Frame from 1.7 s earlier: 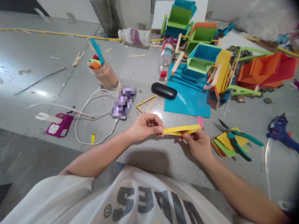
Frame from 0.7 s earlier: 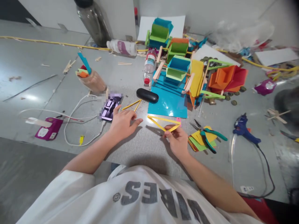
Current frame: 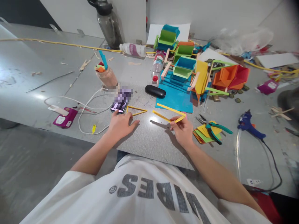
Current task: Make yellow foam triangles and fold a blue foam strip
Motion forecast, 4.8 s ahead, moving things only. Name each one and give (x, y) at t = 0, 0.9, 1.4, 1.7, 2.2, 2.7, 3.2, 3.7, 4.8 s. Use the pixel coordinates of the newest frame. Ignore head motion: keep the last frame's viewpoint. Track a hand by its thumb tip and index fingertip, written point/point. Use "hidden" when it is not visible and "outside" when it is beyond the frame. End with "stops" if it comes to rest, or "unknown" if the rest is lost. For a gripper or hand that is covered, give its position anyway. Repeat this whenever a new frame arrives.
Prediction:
yellow strip folded into a triangle: (170, 114) (171, 124) (168, 130) (167, 131) (166, 132) (165, 131) (164, 138) (164, 138) (160, 136)
left hand: (139, 121)/(132, 121) (165, 120)/(162, 123) (165, 131)/(165, 131) (164, 132)/(170, 130) (163, 131)/(171, 128) (165, 139)/(174, 124) (165, 131)/(170, 137) (167, 129)/(167, 139) (164, 123)/(166, 136)
right hand: (170, 121)/(171, 121) (187, 128)/(172, 121) (175, 128)/(172, 133) (172, 130)/(170, 132) (169, 132)/(168, 134) (166, 133)/(168, 134) (167, 130)/(169, 124) (168, 128)/(168, 130) (170, 129)/(169, 127)

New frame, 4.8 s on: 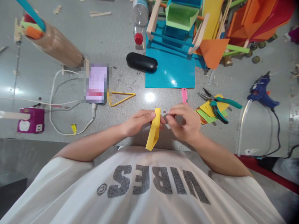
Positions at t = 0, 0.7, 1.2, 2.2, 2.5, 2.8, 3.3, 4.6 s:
yellow strip folded into a triangle: (154, 129) (156, 133) (154, 132) (151, 131) (147, 133) (150, 135) (151, 135) (154, 127)
left hand: (158, 112)/(162, 125) (161, 119)/(163, 131) (163, 125)/(154, 129) (163, 122)/(156, 127) (158, 119)/(155, 132) (159, 121)/(157, 133) (166, 129)/(159, 130) (166, 126)/(158, 124)
right hand: (167, 117)/(165, 116) (159, 121)/(160, 115) (158, 123)/(161, 122) (164, 117)/(164, 110) (161, 120)/(160, 113) (160, 124)/(158, 118) (158, 120)/(159, 122) (162, 116)/(160, 113)

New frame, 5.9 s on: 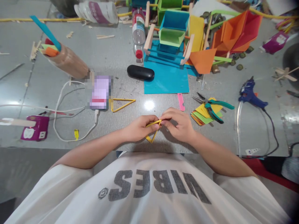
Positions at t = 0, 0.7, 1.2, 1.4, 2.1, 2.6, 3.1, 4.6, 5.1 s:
yellow strip folded into a triangle: (153, 130) (149, 133) (149, 135) (150, 136) (154, 134) (153, 121) (159, 114) (164, 114) (161, 116)
yellow strip triangle: (121, 105) (121, 105) (121, 105) (121, 105) (121, 105) (121, 105) (121, 105) (158, 118) (157, 116)
left hand: (163, 126)/(157, 129) (158, 124)/(157, 124) (158, 126)/(157, 126) (157, 127)/(156, 128) (158, 127)/(160, 125) (154, 114)/(155, 110) (147, 106)/(150, 101) (160, 124)/(160, 115) (159, 122)/(156, 114)
right hand: (161, 120)/(159, 121) (160, 120)/(160, 122) (160, 122)/(159, 125) (160, 123)/(159, 126) (162, 118)/(163, 123) (169, 110)/(168, 111) (179, 111)/(177, 110) (164, 116)/(162, 109) (163, 117)/(159, 113)

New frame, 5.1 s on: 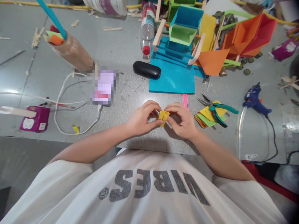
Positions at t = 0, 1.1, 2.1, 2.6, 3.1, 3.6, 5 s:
yellow strip triangle: (161, 116) (159, 119) (155, 124) (158, 121) (158, 117) (153, 129) (157, 119)
left hand: (163, 122)/(161, 113) (157, 116)/(155, 116) (162, 124)/(162, 125) (160, 118)/(162, 113) (161, 125)/(165, 112) (156, 116)/(157, 114) (155, 112)/(158, 112)
right hand: (167, 117)/(164, 113) (162, 121)/(159, 120) (164, 124)/(164, 127) (164, 127)/(160, 126) (165, 123)/(163, 125) (160, 121)/(164, 123) (158, 125)/(157, 127)

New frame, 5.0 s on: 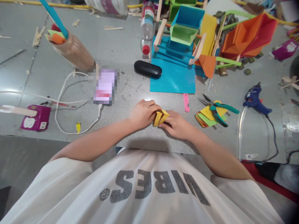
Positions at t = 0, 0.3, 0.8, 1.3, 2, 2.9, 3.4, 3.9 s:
yellow strip folded into a triangle: (164, 118) (163, 118) (161, 117) (161, 118) (162, 111) (158, 104) (147, 98) (142, 99)
yellow strip triangle: (157, 118) (157, 118) (157, 118) (156, 118) (155, 112) (139, 92) (132, 86) (120, 85)
left hand: (156, 112)/(159, 112) (157, 111)/(158, 114) (156, 111)/(158, 114) (156, 110)/(159, 113) (150, 109)/(148, 111) (150, 113)/(150, 99) (136, 101)/(138, 104) (145, 104)/(148, 96)
right hand: (158, 125)/(158, 126) (158, 125)/(158, 127) (155, 127)/(156, 124) (153, 126)/(157, 126) (156, 121)/(160, 123) (161, 113)/(158, 111) (166, 109)/(163, 106) (175, 100)/(177, 98)

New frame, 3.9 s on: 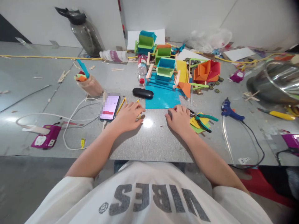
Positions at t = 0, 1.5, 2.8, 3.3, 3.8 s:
yellow strip folded into a triangle: (139, 112) (146, 114) stops
left hand: (142, 119)/(144, 112) (158, 100)/(159, 99) (160, 105)/(159, 104) (159, 108)/(158, 105) (158, 108)/(157, 105)
right hand: (166, 114)/(168, 113) (165, 104)/(170, 99) (163, 109)/(164, 103) (165, 104)/(163, 106) (166, 103)/(165, 105)

